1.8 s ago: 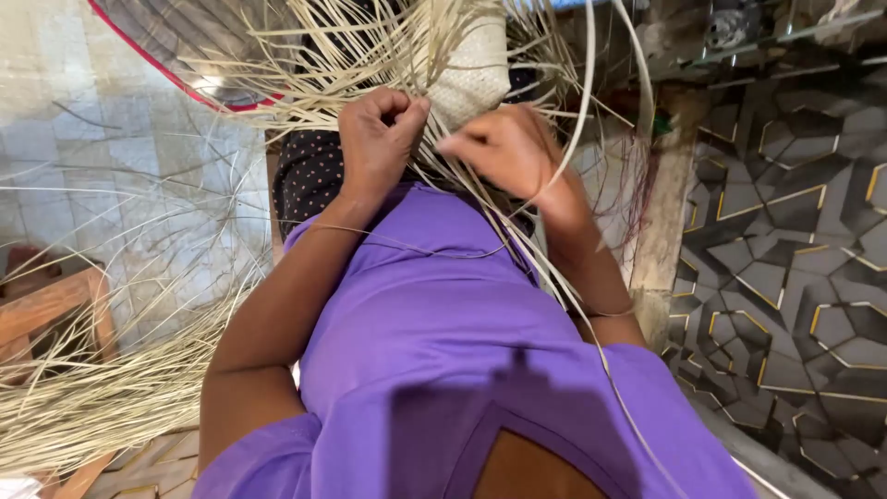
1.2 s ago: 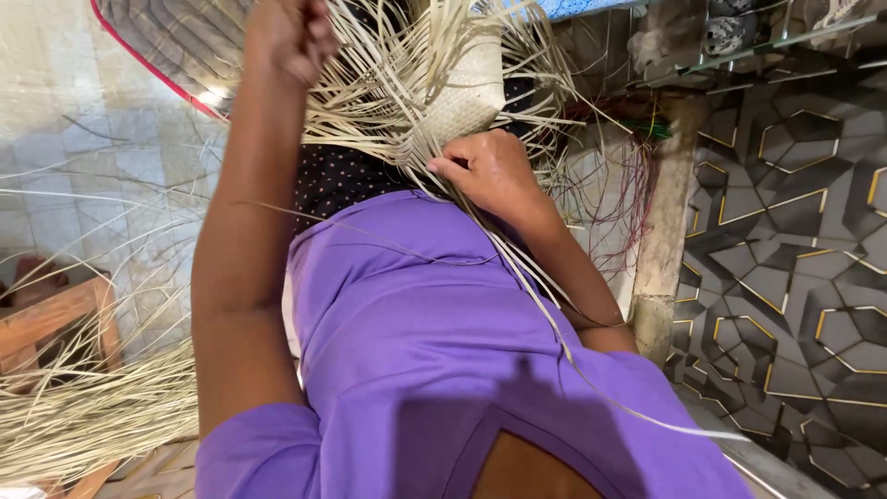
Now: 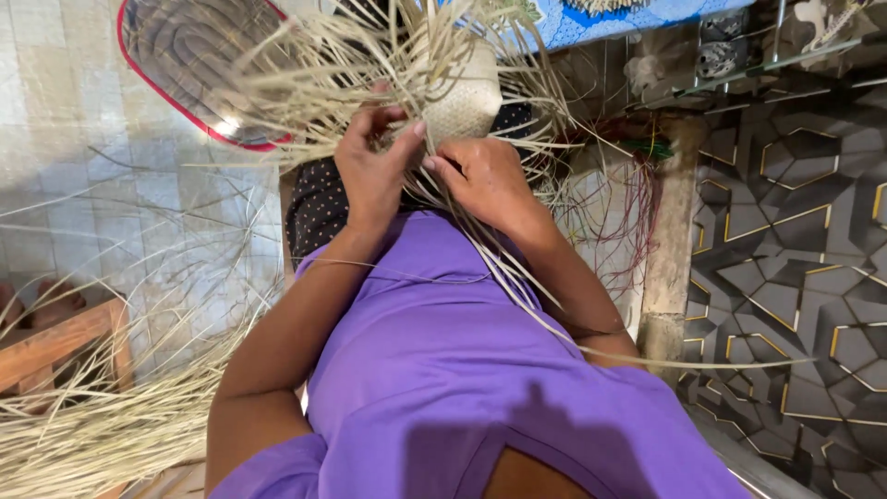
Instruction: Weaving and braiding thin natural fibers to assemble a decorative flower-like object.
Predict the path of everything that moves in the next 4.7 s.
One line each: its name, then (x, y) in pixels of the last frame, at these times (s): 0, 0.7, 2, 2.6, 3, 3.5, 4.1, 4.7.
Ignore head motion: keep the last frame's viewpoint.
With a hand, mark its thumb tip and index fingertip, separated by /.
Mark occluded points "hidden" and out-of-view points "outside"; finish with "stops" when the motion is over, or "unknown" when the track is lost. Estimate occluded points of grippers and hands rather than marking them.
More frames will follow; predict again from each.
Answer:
partly woven straw piece with loose fibers: (441, 97) (425, 80) (453, 104) (434, 83) (440, 101) (442, 109) (434, 98) (417, 110)
left hand: (430, 125)/(405, 111) (417, 124)/(410, 111) (437, 125)/(437, 144) (369, 112)/(369, 112) (412, 132)/(409, 137) (420, 138)/(408, 136) (409, 144)/(413, 149) (405, 139)/(396, 165)
right hand: (431, 158)/(447, 170) (431, 104)/(410, 98) (291, 404)/(302, 401) (436, 129)/(462, 167) (427, 177)/(457, 193) (432, 147)/(447, 172) (436, 123)/(432, 124) (377, 129)/(395, 121)

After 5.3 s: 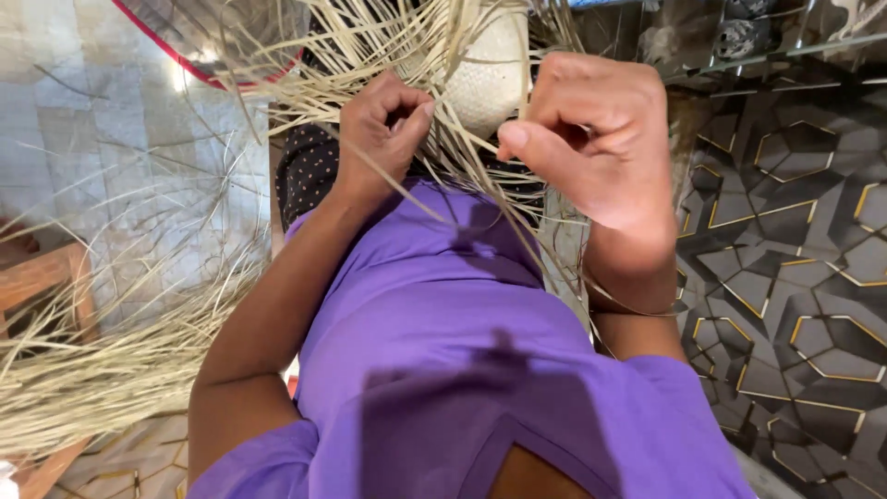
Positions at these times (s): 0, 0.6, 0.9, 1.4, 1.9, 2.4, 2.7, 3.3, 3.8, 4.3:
partly woven straw piece with loose fibers: (460, 76) (458, 59) (453, 62) (450, 58) (457, 60) (466, 62) (462, 60) (454, 73) (460, 62) (475, 76)
left hand: (430, 106)/(428, 121) (429, 112)/(423, 126) (427, 99)/(427, 107) (427, 103)/(416, 124) (434, 101)/(426, 124) (436, 110)/(443, 114) (444, 103)/(430, 123) (435, 104)/(433, 115) (438, 86)/(420, 123) (435, 87)/(414, 120)
right hand: (479, 127)/(499, 159) (424, 71)/(430, 85) (405, 73)/(421, 80) (415, 69)/(427, 73) (443, 139)/(509, 154) (466, 119)/(467, 143) (424, 62)/(477, 91) (441, 87)/(444, 75) (459, 108)/(482, 110) (733, 353)/(748, 350)

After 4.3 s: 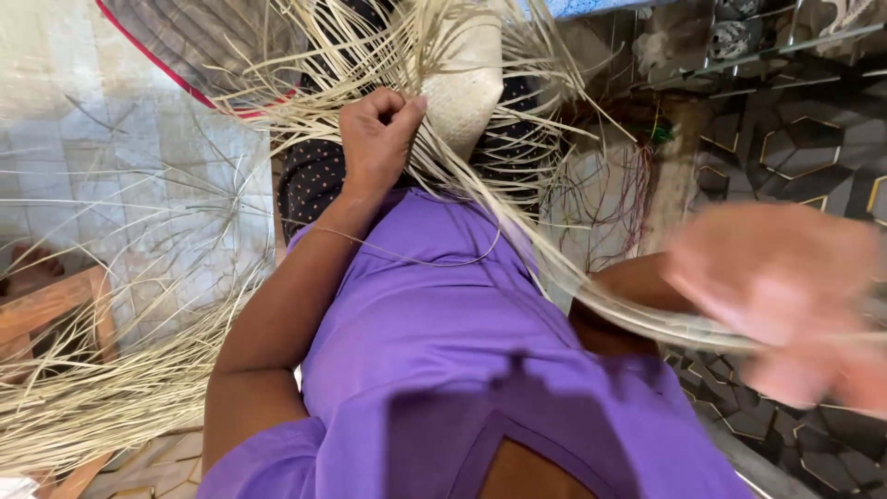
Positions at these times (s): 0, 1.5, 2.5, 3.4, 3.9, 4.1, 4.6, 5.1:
partly woven straw piece with loose fibers: (446, 83) (448, 83) (446, 70) (464, 55) (468, 72) (465, 75) (477, 78) (462, 66)
left hand: (419, 97)/(400, 129) (296, 68)/(310, 61) (447, 112)/(413, 155) (448, 92)/(444, 93) (441, 78)/(433, 93) (437, 98)/(438, 104) (433, 89)/(426, 105) (420, 111)/(417, 116)
right hand: (703, 337)/(721, 334) (436, 157)/(446, 172) (456, 123)/(451, 101) (461, 100)/(448, 77) (306, 200)/(318, 204) (284, 237)/(280, 241) (294, 317)/(294, 299) (440, 100)/(489, 133)

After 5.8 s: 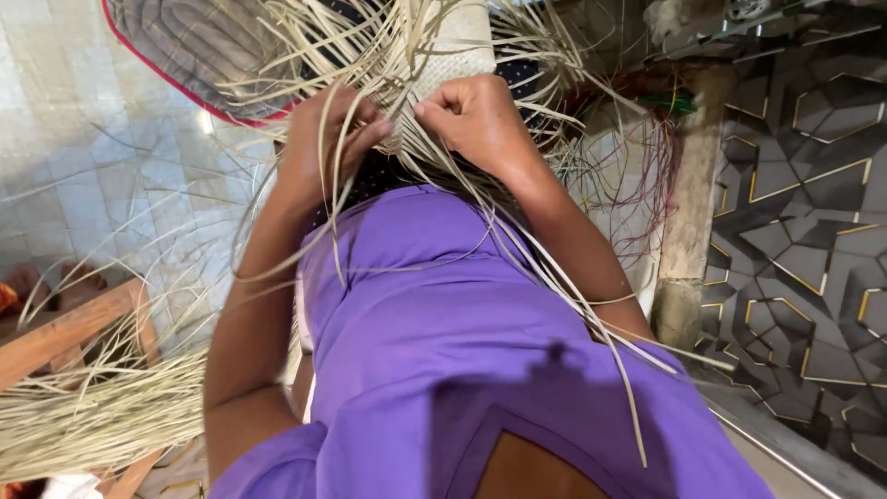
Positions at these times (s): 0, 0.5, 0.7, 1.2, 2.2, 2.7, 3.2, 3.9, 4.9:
partly woven straw piece with loose fibers: (435, 67) (431, 72) (431, 64) (431, 64) (403, 79) (421, 85) (430, 82) (415, 85) (432, 85)
left hand: (388, 126)/(367, 136) (158, 189)/(139, 179) (310, 102)/(306, 102) (393, 103)/(400, 115) (403, 121)/(410, 120) (404, 131)/(400, 143) (409, 119)/(408, 134) stops
right hand: (419, 104)/(439, 137) (430, 109)/(440, 133) (425, 110)/(427, 129) (425, 112)/(429, 126) (374, 94)/(385, 104) (411, 162)/(437, 177) (438, 150)/(462, 169) (364, 74)/(377, 94) (440, 133)/(469, 148)

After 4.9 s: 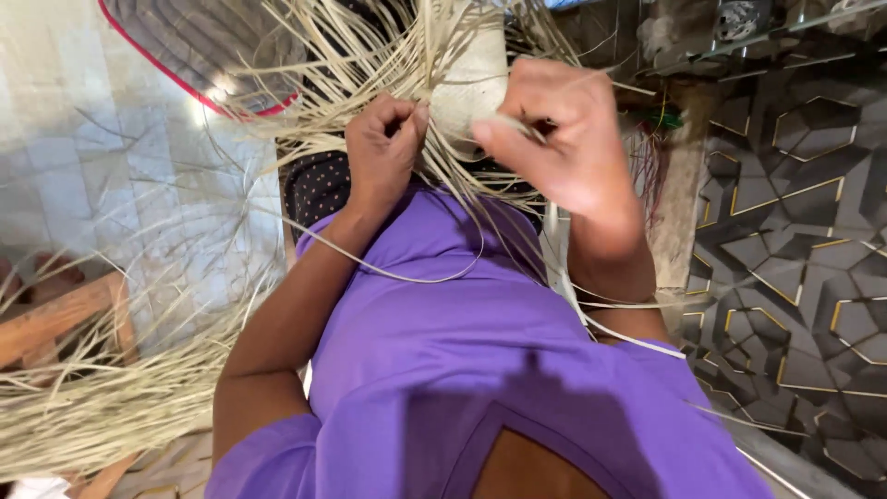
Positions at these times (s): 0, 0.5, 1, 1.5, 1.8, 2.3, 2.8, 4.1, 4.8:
left hand: (421, 108)/(419, 130) (424, 106)/(421, 128) (415, 105)/(414, 113) (416, 104)/(418, 111) (416, 104)/(418, 108) (420, 103)/(417, 114) (424, 95)/(411, 124) outside (436, 82)/(421, 105)
right hand: (460, 126)/(488, 142) (433, 82)/(445, 107) (435, 87)/(437, 87) (426, 101)/(427, 82) (429, 100)/(445, 75) (427, 98)/(430, 79) (435, 108)/(443, 98) (432, 150)/(486, 152) (497, 85)/(497, 120)

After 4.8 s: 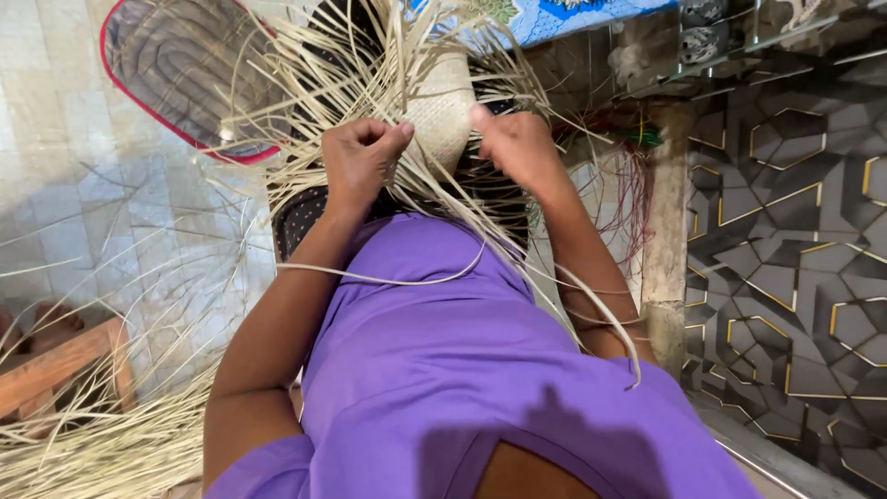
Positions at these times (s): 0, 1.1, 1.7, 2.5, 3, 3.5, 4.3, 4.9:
partly woven straw piece with loose fibers: (427, 111) (399, 52) (453, 93) (466, 142) (464, 125) (499, 129) (472, 105) (471, 99)
left hand: (411, 124)/(399, 145) (376, 42)/(359, 60) (450, 67)/(414, 84) (479, 170)/(452, 210) (482, 150)/(468, 179) (474, 170)/(461, 196) (475, 105)/(457, 116) (471, 113)/(454, 131)
right hand: (469, 122)/(473, 153) (450, 49)/(430, 44) (505, 123)/(502, 120) (487, 153)/(470, 145) (489, 122)/(486, 119) outside (504, 138)/(493, 109) (593, 278)/(600, 287)

